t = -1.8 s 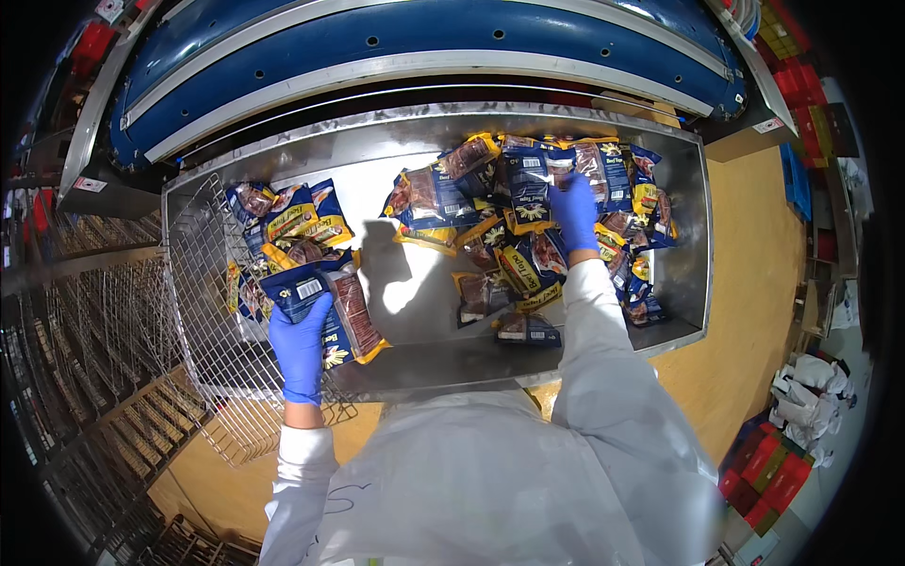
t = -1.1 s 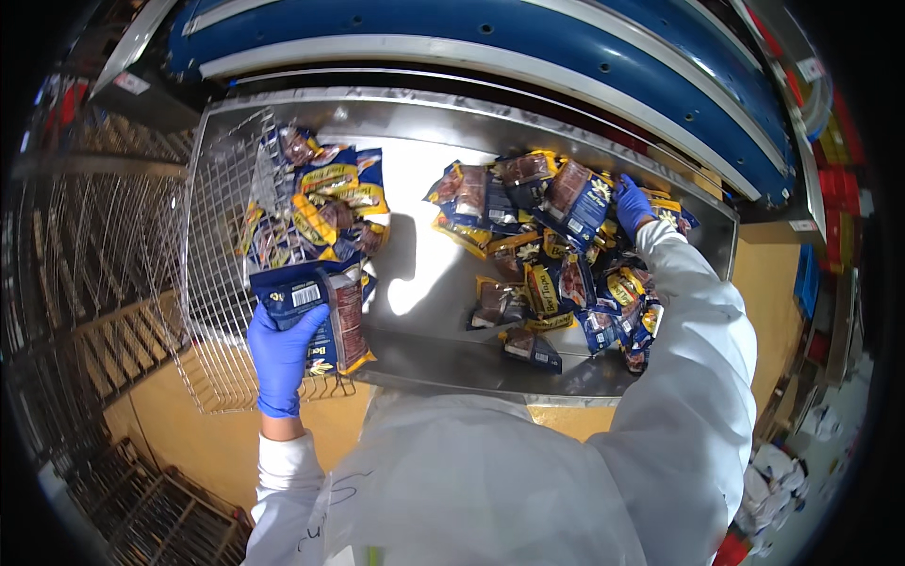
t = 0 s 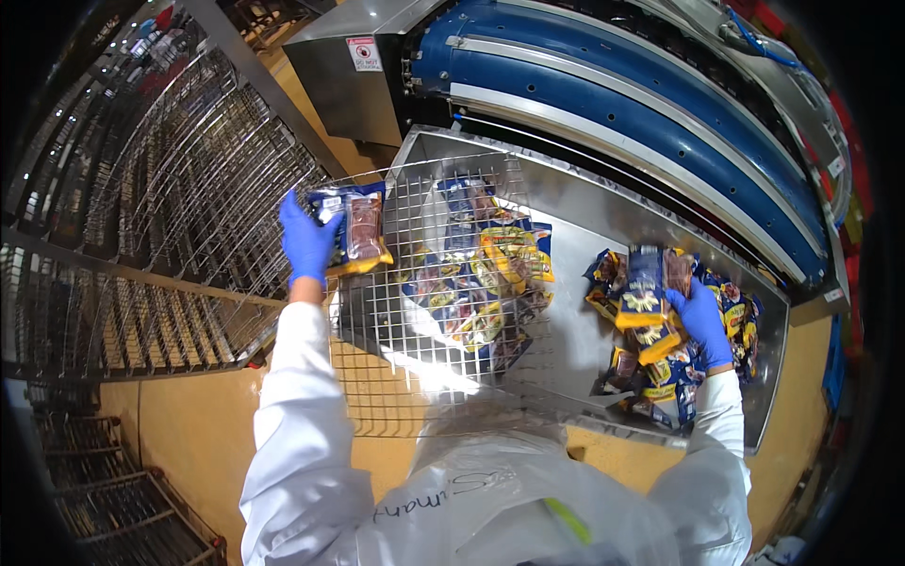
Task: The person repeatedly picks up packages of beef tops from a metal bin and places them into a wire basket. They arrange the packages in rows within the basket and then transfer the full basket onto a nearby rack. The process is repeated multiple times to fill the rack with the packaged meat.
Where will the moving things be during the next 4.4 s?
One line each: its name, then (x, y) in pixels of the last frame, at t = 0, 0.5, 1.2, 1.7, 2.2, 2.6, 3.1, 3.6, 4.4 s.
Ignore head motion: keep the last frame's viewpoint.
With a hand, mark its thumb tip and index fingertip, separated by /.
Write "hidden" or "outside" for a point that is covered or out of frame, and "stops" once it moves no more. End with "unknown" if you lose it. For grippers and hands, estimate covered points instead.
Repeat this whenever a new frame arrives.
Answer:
blue and yellow beef package: (655, 328) (348, 304) (354, 264) stops
blue and yellow beef package: (653, 294) (356, 253) (348, 344) (353, 312) (346, 323) (345, 311) stops
blue and yellow beef package: (653, 283) (341, 242) (346, 318) (361, 361) (371, 384) (370, 364) stops
blue and yellow beef package: hidden hidden hidden (583, 367) (619, 380) (654, 338) (523, 225) (459, 201) (485, 182)
blue and yellow beef package: hidden hidden hidden hidden hidden hidden (614, 388) (606, 240) (471, 244)
left hand: (336, 208)/(302, 189) (289, 242)/(293, 242) (282, 309)/(285, 299) (373, 372)/(366, 338) (363, 360)/(356, 339) (623, 305)/(613, 294) (461, 205)/(444, 190) (468, 224)/(452, 190) (444, 227)/(420, 227)
right hand: (669, 291)/(676, 277) (364, 252)/(367, 245) (364, 333)/(370, 312) (399, 369)/(413, 343) (631, 347)/(644, 352) (664, 357)/(662, 335) (612, 387)/(613, 376) (603, 248)/(602, 231) (623, 316)/(628, 313)

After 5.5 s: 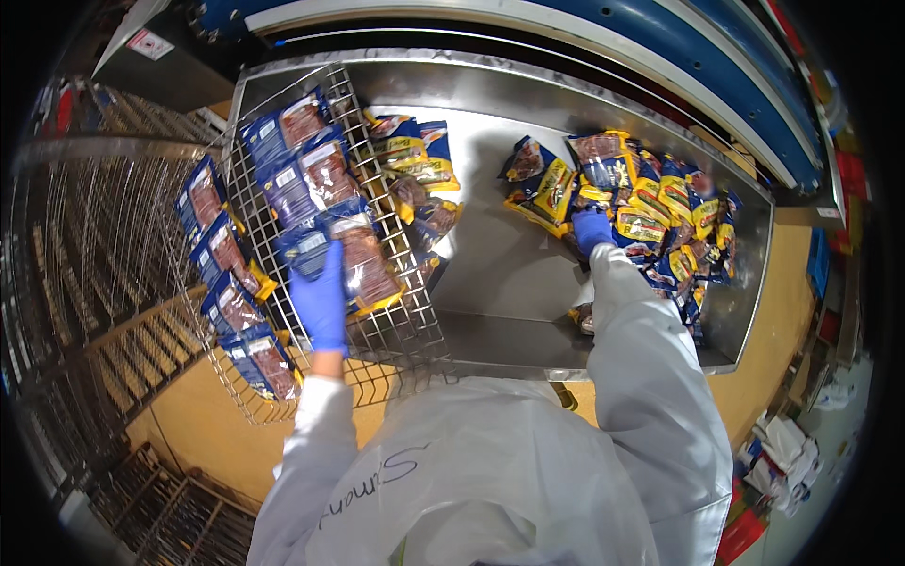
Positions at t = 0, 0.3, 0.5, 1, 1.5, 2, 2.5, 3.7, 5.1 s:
blue and yellow beef package: (339, 258) (339, 256) (327, 238) stops
blue and yellow beef package: (552, 195) (555, 194) (492, 166) (361, 298) (359, 302) (361, 298) (366, 314) (363, 360) (363, 360)
blue and yellow beef package: hidden hidden hidden (529, 172) (539, 177) (552, 179) (556, 163) (204, 286) (211, 299)
blue and yellow beef package: hidden hidden hidden hidden (551, 194) (565, 198) (561, 180) (337, 289) (294, 322)
left hand: (335, 246)/(313, 246) (332, 249)/(272, 257) (349, 228)/(336, 209) (346, 295)/(336, 292) (373, 289)/(323, 271) (407, 297)/(380, 254) (359, 331)/(342, 332) (246, 245)/(229, 250) (290, 309)/(287, 312)
right hand: (578, 224)/(577, 219) (557, 214)/(574, 206) (498, 198)/(508, 178) (547, 193)/(551, 182) (535, 195)/(540, 193) (538, 189)/(551, 172) (546, 153)/(548, 148) (353, 286)/(367, 257) (305, 318)/(294, 280)

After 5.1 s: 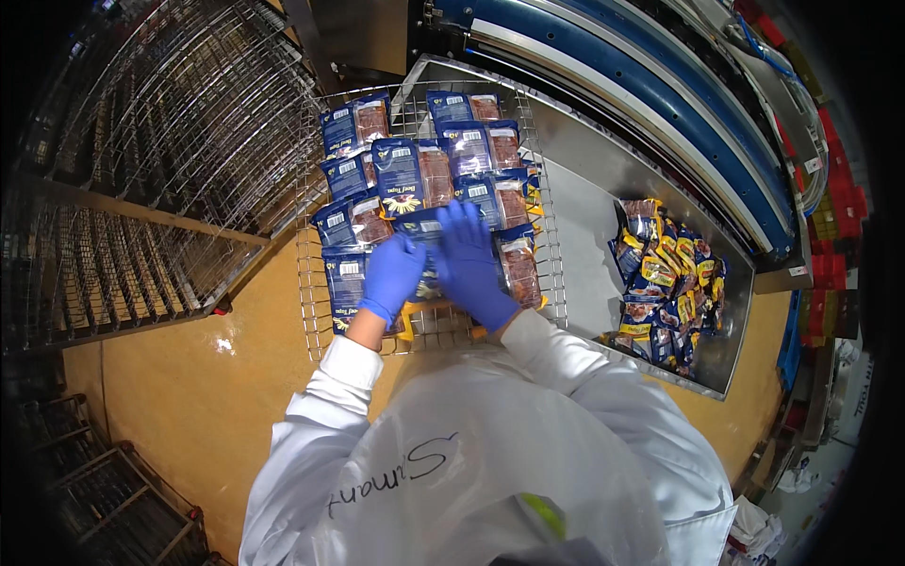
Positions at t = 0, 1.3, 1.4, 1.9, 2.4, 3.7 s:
wire basket tray: (428, 219) (429, 218) (422, 210) (99, 142) hidden hidden
blue and yellow beef package: (428, 252) (463, 259) (463, 259) (463, 259) (463, 259) hidden
left hand: (417, 245)/(402, 252) (309, 291)/(297, 317) (294, 323)/(285, 353) (51, 431)/(73, 453) unknown
right hand: (432, 256)/(443, 216) (576, 210)/(568, 205) (591, 196)/(581, 191) outside unknown

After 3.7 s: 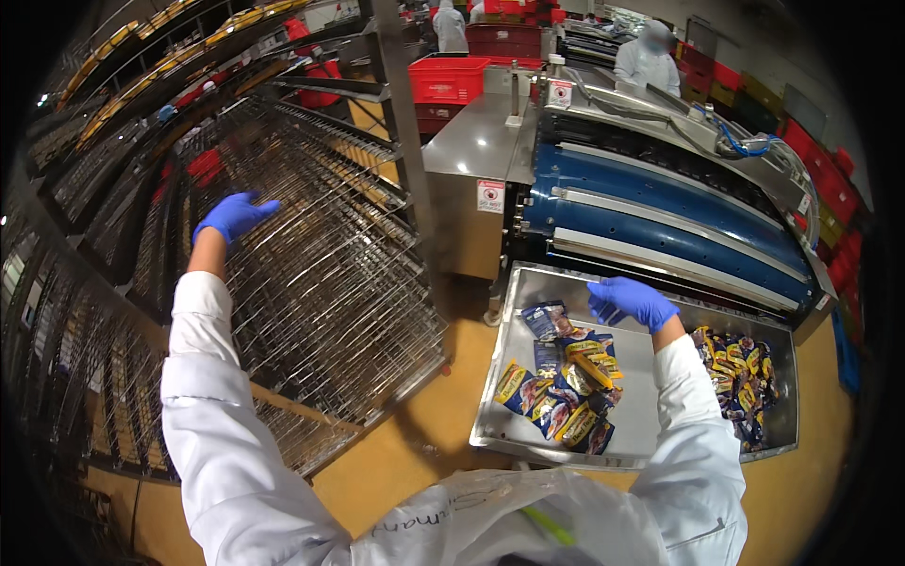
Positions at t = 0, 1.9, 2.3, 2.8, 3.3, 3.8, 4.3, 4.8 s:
wire basket tray: (290, 191) (278, 205) (353, 387) (467, 454) (540, 426) (535, 383) (535, 389) (589, 383)
blue and yellow beef package: hidden hidden hidden hidden hidden (706, 344) (684, 343) (647, 412)
left hand: (273, 204)/(253, 192) (222, 203)/(190, 230) (392, 491)/(358, 548) outside (512, 522)/(487, 524) (516, 504)/(499, 504) (567, 510)/(555, 508) (614, 452)/(601, 439)
right hand: (588, 281)/(591, 305) (617, 389)/(610, 403) (599, 258)/(545, 302) (619, 479)/(605, 448) (602, 481)/(625, 458) (653, 401)/(656, 400) (676, 345)/(682, 345) (652, 422)/(657, 422)

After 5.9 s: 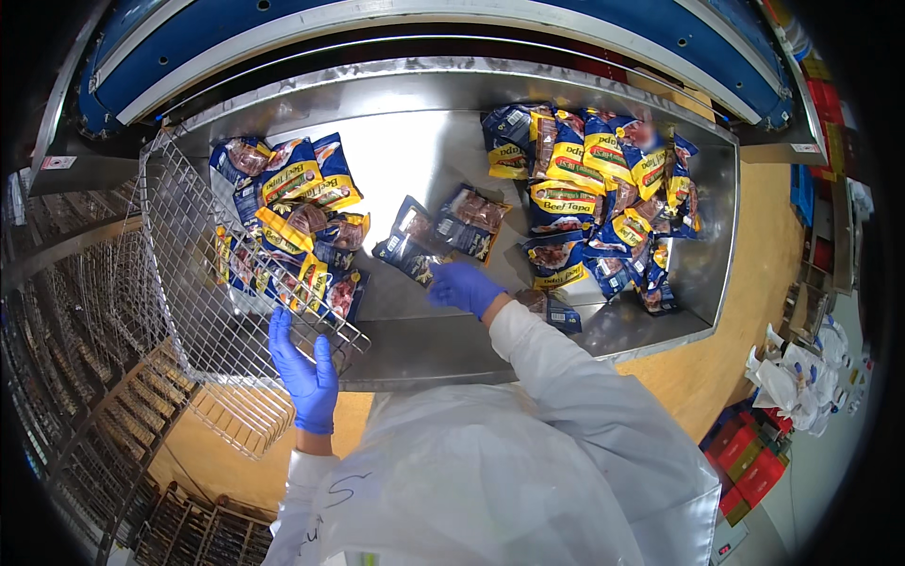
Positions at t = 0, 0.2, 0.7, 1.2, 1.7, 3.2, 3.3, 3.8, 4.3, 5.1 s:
wire basket tray: (233, 290) (234, 297) (237, 287) (241, 301) (247, 307) (233, 299) (232, 303) (241, 319) (240, 311) (242, 310)
blue and yellow beef package: (566, 205) (566, 205) (566, 205) (560, 204) (440, 251) (435, 273) (435, 273) hidden hidden hidden
blue and yellow beef package: hidden hidden hidden hidden hidden (599, 161) (599, 152) (461, 320) (422, 284) (422, 283)
blue and yellow beef package: hidden hidden hidden hidden hidden hidden hidden (450, 189) (450, 189) (433, 167)
left hand: (320, 341)/(284, 315) (324, 347)/(291, 325) (329, 351)/(297, 329) (328, 343)/(297, 323) (332, 339)/(305, 318) (332, 338)/(303, 320) (332, 334)/(303, 317) (369, 338)/(331, 311) (365, 365)/(336, 336) (369, 375)/(340, 344)
right hand: (442, 251)/(441, 251) (450, 234)/(460, 224) (456, 232)/(468, 206) (543, 192)/(542, 184) (442, 276)/(441, 272) (570, 155)/(568, 136) (581, 142)/(578, 130) (488, 273)/(478, 255) (420, 287)/(421, 234) (453, 158)/(447, 154)

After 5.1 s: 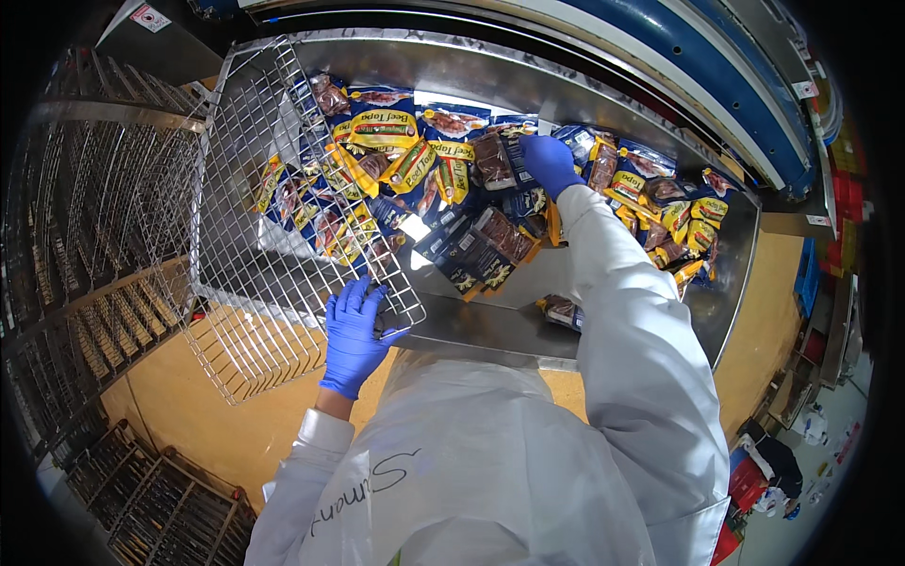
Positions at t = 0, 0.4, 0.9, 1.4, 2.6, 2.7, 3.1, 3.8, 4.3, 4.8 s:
blue and yellow beef package: (503, 158) (499, 161) (487, 218) (471, 246) hidden hidden hidden hidden hidden hidden
blue and yellow beef package: hidden hidden hidden (515, 183) (455, 182) (458, 181) (493, 214) (477, 238) (477, 238) hidden
blue and yellow beef package: hidden hidden hidden hidden hidden hidden (406, 169) (406, 169) (466, 152) (489, 221)
right hand: (525, 155)/(520, 151) (492, 142)/(500, 118) (523, 219)/(528, 205) (467, 246)/(469, 233) (438, 182)/(448, 171) (450, 170)/(460, 163) (520, 218)/(532, 217) (455, 190)/(452, 166) (483, 187)/(476, 161) (500, 232)/(509, 201)

